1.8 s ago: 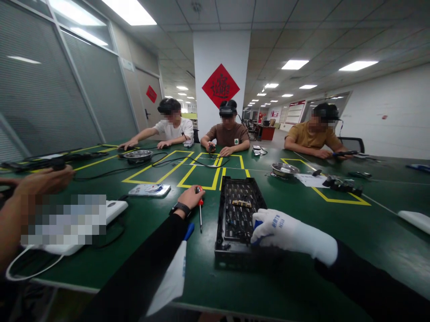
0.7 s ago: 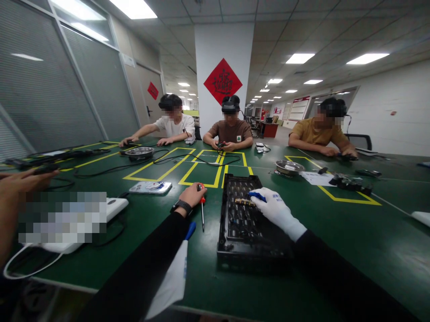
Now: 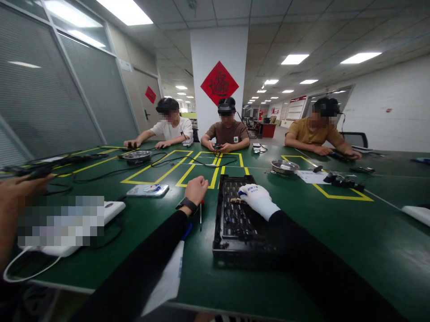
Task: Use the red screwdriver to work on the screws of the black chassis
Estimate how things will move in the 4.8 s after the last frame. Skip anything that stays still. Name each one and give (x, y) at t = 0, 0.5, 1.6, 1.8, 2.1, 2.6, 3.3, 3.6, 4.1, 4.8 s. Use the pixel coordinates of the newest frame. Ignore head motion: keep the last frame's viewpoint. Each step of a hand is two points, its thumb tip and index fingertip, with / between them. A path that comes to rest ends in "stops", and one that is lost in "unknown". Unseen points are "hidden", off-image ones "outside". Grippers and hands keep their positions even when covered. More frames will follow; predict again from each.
small brass-colored component: (239, 201) (237, 212) (229, 229) (230, 231) (229, 234) (230, 237) stops
red screwdriver: (202, 201) (206, 193) stops
left hand: (206, 180)/(205, 186) (225, 197)/(216, 205) (219, 195)/(215, 204) stops
right hand: (242, 195)/(242, 194) (244, 209)/(240, 209) (239, 226)/(237, 225) (240, 227)/(238, 226) (240, 230)/(241, 232) (242, 228)/(239, 233) (239, 232)/(237, 233) stops

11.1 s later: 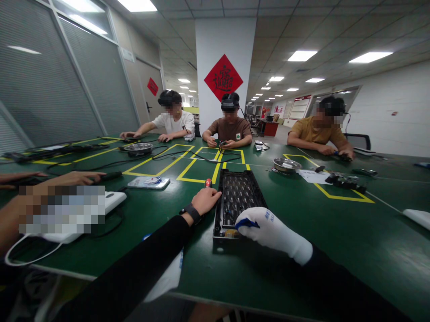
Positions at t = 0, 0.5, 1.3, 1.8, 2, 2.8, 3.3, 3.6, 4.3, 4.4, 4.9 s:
left hand: (221, 192)/(214, 202) (222, 192)/(215, 202) (222, 192)/(215, 202) (222, 192)/(215, 202) (222, 192)/(215, 202) (210, 189)/(206, 196) (213, 191)/(202, 198) stops
right hand: (241, 228)/(239, 229) (241, 227)/(240, 230) (240, 227)/(239, 229) (241, 227)/(241, 231) (241, 226)/(240, 230) (247, 217)/(239, 223) (253, 209)/(235, 210) (251, 208)/(236, 212) (232, 199)/(232, 198) stops

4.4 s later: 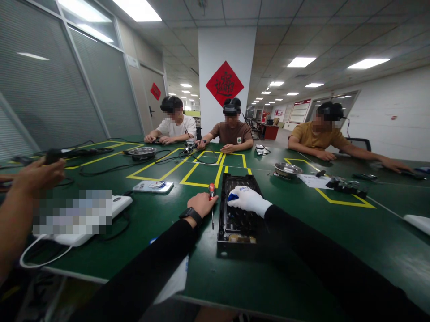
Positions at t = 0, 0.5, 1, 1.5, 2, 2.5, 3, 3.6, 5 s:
left hand: (218, 196)/(209, 203) (219, 196)/(209, 202) (235, 200)/(234, 198) (234, 201)/(234, 199) (234, 201)/(232, 200) (234, 201)/(234, 200) (234, 200)/(234, 199) (236, 203)/(237, 201) (233, 200)/(231, 204)
right hand: (230, 204)/(232, 202) (232, 202)/(235, 201) (241, 195)/(241, 200) (239, 198)/(242, 202) (245, 195)/(247, 197) (251, 190)/(255, 197) (241, 195)/(247, 204) (240, 200)/(246, 204) (245, 195)/(244, 196)

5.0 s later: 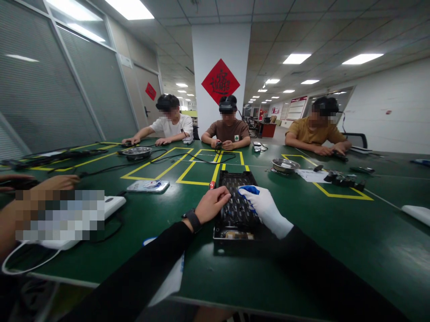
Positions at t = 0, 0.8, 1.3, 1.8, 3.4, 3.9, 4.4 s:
left hand: (230, 196)/(228, 200) (230, 195)/(228, 199) (230, 195)/(229, 199) (230, 195)/(229, 199) (232, 195)/(231, 200) (247, 196)/(246, 201) (246, 195)/(244, 202)

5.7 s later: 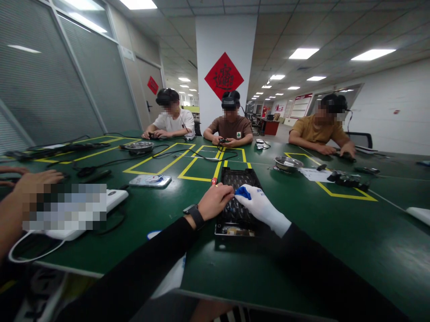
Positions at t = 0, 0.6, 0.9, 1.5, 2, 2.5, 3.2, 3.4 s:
left hand: (234, 195)/(233, 199) (224, 189)/(219, 196) (225, 192)/(219, 199) (225, 190)/(220, 198) (231, 201)/(234, 202) (231, 193)/(229, 197) stops
right hand: (238, 196)/(239, 197) (230, 220)/(235, 221) (228, 225)/(229, 225) (228, 217)/(231, 217) (236, 203)/(241, 205) (243, 189)/(242, 189) (241, 227)/(239, 226) (242, 229)/(240, 228)

